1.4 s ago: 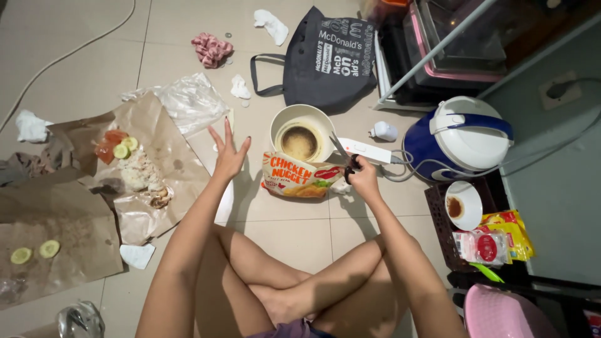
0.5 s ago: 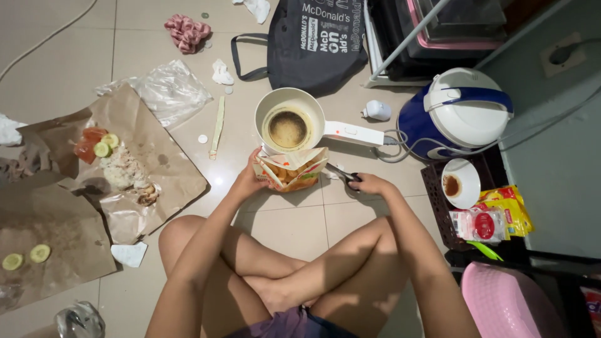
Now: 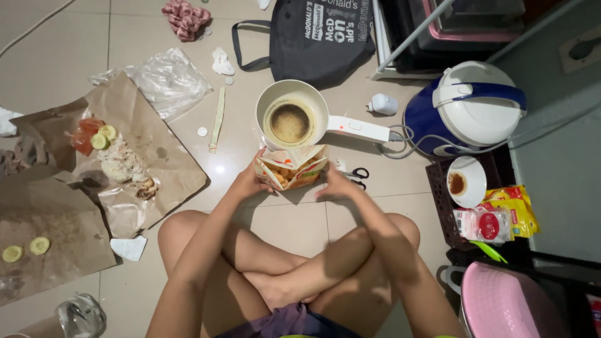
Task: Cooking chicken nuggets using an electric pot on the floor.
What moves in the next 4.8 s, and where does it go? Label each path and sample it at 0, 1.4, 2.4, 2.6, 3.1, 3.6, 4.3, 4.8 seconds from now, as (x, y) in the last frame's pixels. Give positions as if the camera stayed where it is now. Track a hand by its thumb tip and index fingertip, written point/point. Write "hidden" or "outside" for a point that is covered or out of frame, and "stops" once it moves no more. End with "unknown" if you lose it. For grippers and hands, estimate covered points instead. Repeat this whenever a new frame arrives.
chicken nugget: hidden hidden hidden hidden hidden (296, 167) (298, 111) (287, 120)
left hand: (273, 192)/(263, 148) (264, 179)/(267, 163) (265, 194)/(270, 154) (266, 193)/(273, 155) (267, 192)/(270, 155) (270, 187)/(268, 154) (273, 196)/(262, 157) (273, 192)/(271, 164)
right hand: (315, 192)/(319, 158) (315, 171)/(315, 165) (325, 168)/(326, 158) (320, 173)/(325, 158) (300, 182)/(301, 160) (304, 167)/(302, 159) (303, 109)/(306, 107) (288, 118)/(292, 114)

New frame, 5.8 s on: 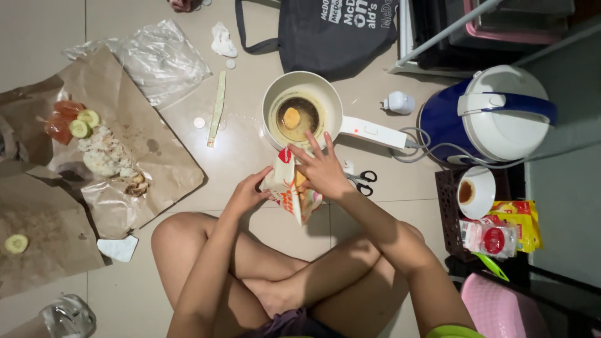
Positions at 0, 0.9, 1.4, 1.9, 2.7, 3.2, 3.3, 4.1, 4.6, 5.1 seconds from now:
chicken nugget: hidden hidden hidden hidden hidden (307, 177) (309, 167) (304, 109) (305, 102) (305, 102)
left hand: (271, 196)/(270, 165) (280, 199)/(294, 183) (259, 191)/(267, 188) (262, 192)/(267, 189) (264, 196)/(271, 193) (265, 193)/(270, 189) (264, 192)/(269, 189) (263, 188)/(267, 185) stops
right hand: (305, 186)/(301, 169) (317, 118)/(322, 114) (309, 125)/(311, 120) (318, 118)/(314, 110) (300, 189)/(307, 175) (313, 183)/(311, 174) (320, 173)/(319, 162) (311, 100)/(310, 97) (290, 175)/(288, 169) (279, 178)/(279, 166)

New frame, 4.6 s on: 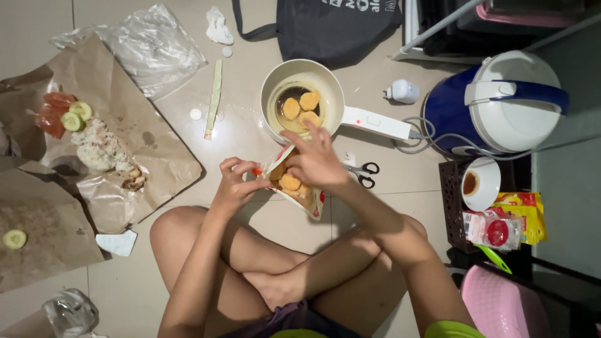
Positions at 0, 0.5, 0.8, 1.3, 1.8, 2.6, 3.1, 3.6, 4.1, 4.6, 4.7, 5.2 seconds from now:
chicken nugget: hidden hidden (283, 177) (302, 88) (292, 89) stops
left hand: (264, 188)/(268, 186) (261, 186)/(268, 183) (260, 185)/(267, 183) (263, 183)/(268, 181) (261, 182)/(268, 179) (260, 190)/(270, 188) (265, 191)/(269, 189) (267, 189)/(270, 188) (268, 192)/(270, 190) (261, 200)/(273, 197) (260, 200)/(274, 197) (263, 194)/(270, 190)
right hand: (292, 172)/(289, 166) (280, 175)/(279, 163) (290, 175)/(286, 169) (306, 85)/(312, 79) (296, 86)/(300, 78) (298, 177)/(297, 170) (303, 188)/(307, 181) (297, 123)/(299, 118) (296, 121)/(303, 115) (297, 196)/(299, 192) (298, 196)/(302, 192) (324, 157)/(323, 154)

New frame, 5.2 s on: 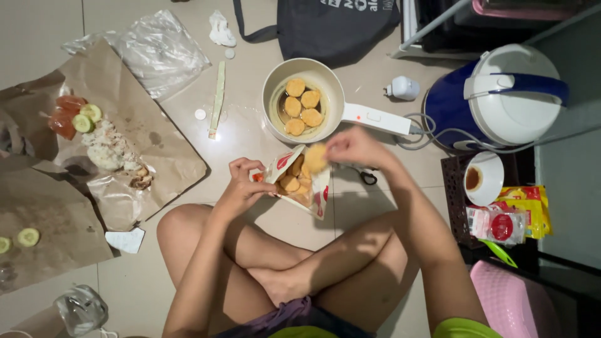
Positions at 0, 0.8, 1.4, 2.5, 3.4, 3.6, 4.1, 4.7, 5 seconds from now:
chicken nugget: (316, 158) (278, 111) (271, 113) stops
right hand: (327, 158)/(326, 154) (288, 116)/(292, 114) (302, 171)/(296, 167) (312, 169)/(314, 167) (292, 103)/(299, 100) (294, 99)/(302, 95) (294, 89)/(290, 89) (294, 84)/(298, 82) (307, 92)/(296, 85)

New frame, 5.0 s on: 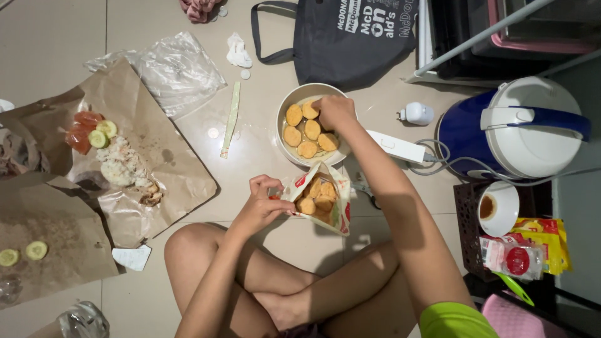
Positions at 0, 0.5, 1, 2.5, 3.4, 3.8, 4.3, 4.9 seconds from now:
chicken nugget bag: (319, 197) (318, 201) (313, 198) (313, 197) (312, 198) (314, 203) (306, 198) (304, 193)
left hand: (288, 212)/(293, 210) (283, 215)/(290, 214) (282, 212)/(290, 208) (281, 209)/(287, 207) (283, 211)/(288, 207) (282, 214)/(288, 211) (270, 197)/(273, 195) (278, 210)/(286, 193)
right hand: (324, 113)/(314, 105) (326, 199)/(320, 195) (320, 190)/(319, 187) (331, 110)/(333, 115) (341, 109)/(347, 94) (354, 118)/(364, 107) (345, 118)/(352, 101) (327, 189)/(320, 185)

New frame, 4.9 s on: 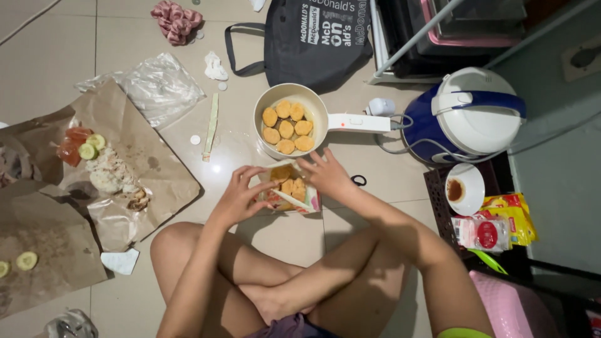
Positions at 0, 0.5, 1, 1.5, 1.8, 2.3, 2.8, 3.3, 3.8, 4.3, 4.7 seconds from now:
chicken nugget bag: (289, 187) (288, 178) (292, 168) (255, 175) (242, 180) (313, 170) (350, 150) (348, 145) (350, 147) (358, 141) (363, 149)
left hand: (266, 202)/(272, 186) (248, 175)/(243, 170) (264, 171)/(265, 167) (219, 158)/(227, 162) (203, 164)/(214, 166) (271, 158)/(279, 164) (321, 139)/(326, 147) (320, 147)/(325, 147) (322, 149)/(324, 149) (328, 158)/(325, 150) (332, 155)/(330, 139)
right hand: (311, 183)/(304, 180) (333, 164)/(333, 159) (323, 158)/(330, 131) (293, 158)/(294, 168) (279, 167)/(279, 157) (357, 161)/(352, 164) (386, 145)/(381, 148) (385, 137)/(382, 136) (389, 137)/(388, 134) (372, 154)/(380, 146) (368, 155)/(370, 149)

